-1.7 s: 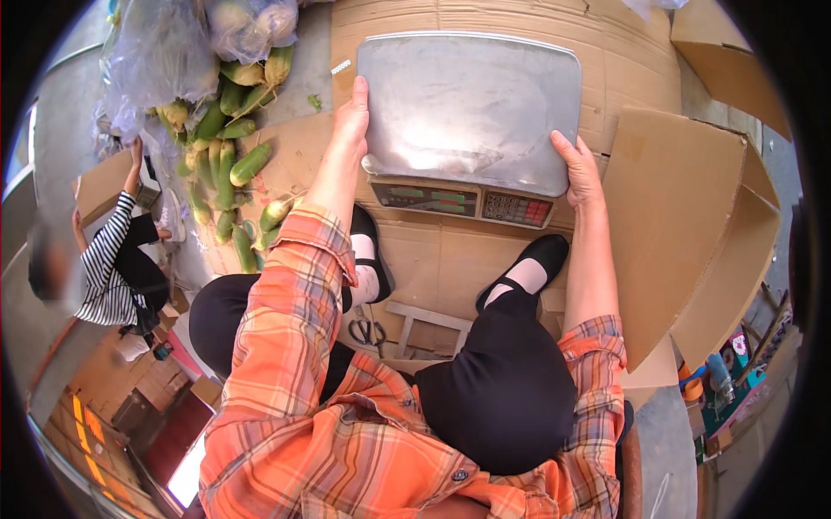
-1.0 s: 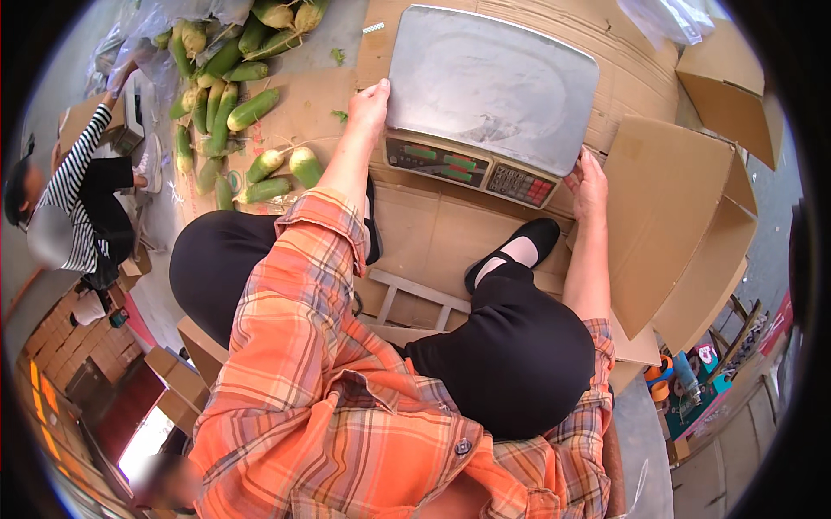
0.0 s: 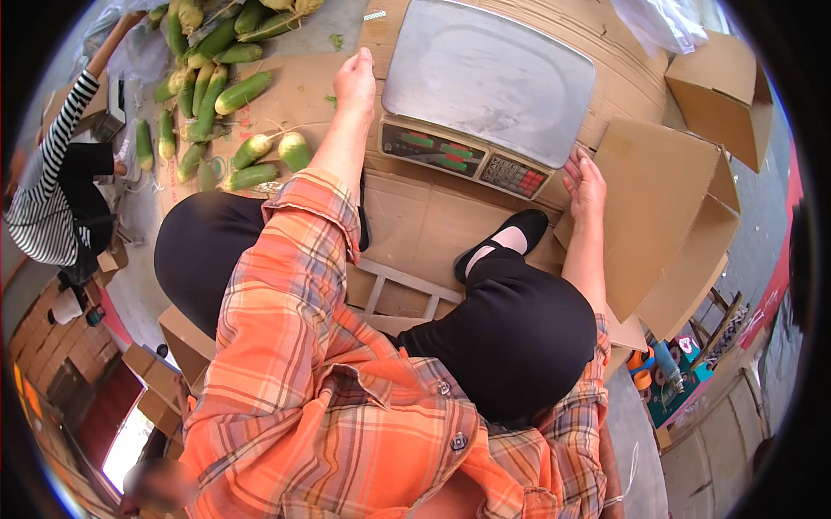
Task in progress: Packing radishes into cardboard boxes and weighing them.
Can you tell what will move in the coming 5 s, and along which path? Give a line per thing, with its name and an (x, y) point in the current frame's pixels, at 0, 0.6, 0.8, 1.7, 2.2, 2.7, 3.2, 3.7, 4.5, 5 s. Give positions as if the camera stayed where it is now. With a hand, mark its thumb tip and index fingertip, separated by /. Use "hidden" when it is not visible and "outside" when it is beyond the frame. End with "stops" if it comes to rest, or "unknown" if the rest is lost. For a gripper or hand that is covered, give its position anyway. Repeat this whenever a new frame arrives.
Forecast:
empty open cardboard box: hidden (696, 308) (696, 308) (696, 308) (687, 285) (690, 278) (735, 353) hidden (538, 52) (579, 85)
left hand: (369, 48)/(372, 53) (439, 11)/(449, 10) (412, 117)/(436, 85) (407, 141)/(419, 114) (405, 170)/(410, 147) (414, 182)/(420, 158) (433, 191)/(443, 162) (426, 140)/(434, 99) (309, 28)/(344, 33) (307, 27)/outside
right hand: (584, 158)/(578, 151) (600, 178)/(594, 163) (632, 225)/(625, 201) (651, 339)/(652, 335) (662, 324)/(671, 334) (674, 324)/(674, 321) (720, 382)/(726, 383) unknown

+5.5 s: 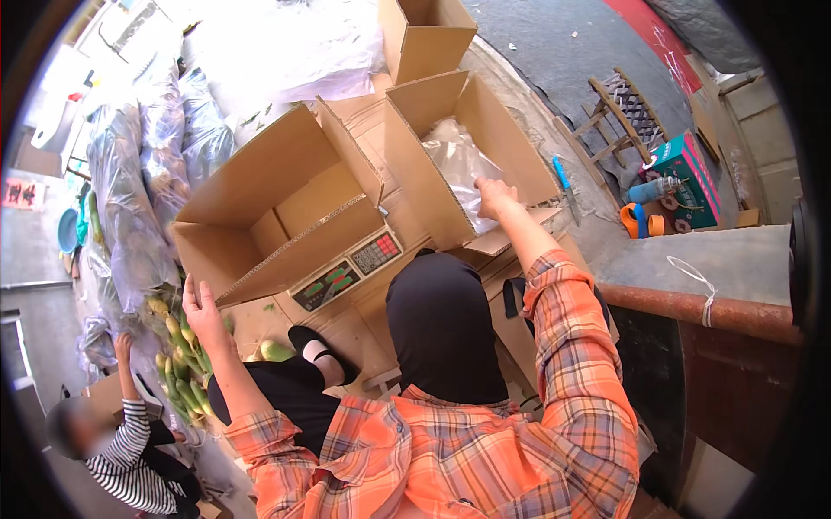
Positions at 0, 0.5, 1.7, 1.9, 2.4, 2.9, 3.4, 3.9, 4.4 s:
translucent plastic bag: (464, 175) (492, 189) (437, 200) (419, 217) (317, 243) (246, 400) (274, 378) (278, 383) (272, 389)
left hand: (200, 284)/(191, 275) (201, 276)/(192, 267) (405, 194)/(412, 159) (385, 210)/(405, 194) (212, 255)/(235, 245) (178, 411)/(181, 401) unknown
right hand: (483, 209)/(479, 190) (521, 171)/(522, 172) (487, 128)/(479, 143) (465, 173)/(454, 147) (474, 166)/(473, 152) (311, 324)/(311, 309) (326, 238)/(279, 232) (325, 316)/(309, 329) (336, 338)/(343, 339)

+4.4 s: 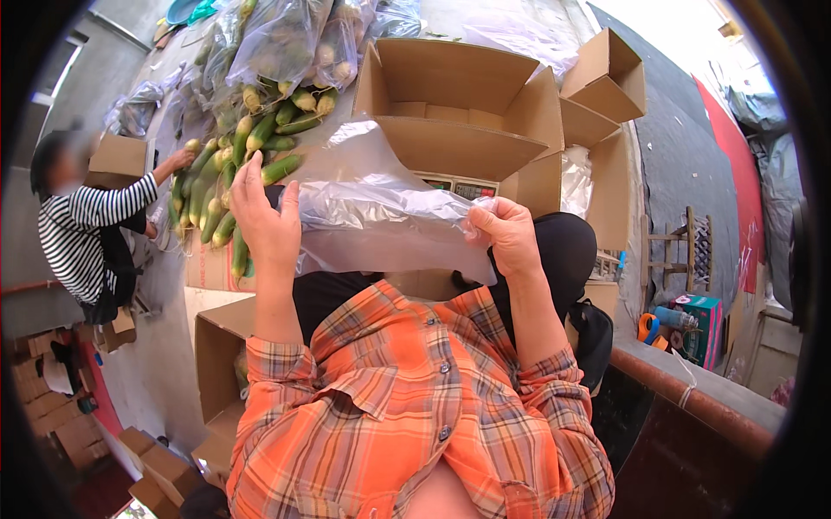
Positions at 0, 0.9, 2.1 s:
translucent plastic bag: (383, 208) (410, 218) (499, 198)
left hand: (282, 180)/(261, 154) (456, 230)/(447, 234) (485, 179)/(488, 138)
right hand: (475, 209)/(474, 216) (456, 234)/(462, 233) (533, 173)/(535, 172)

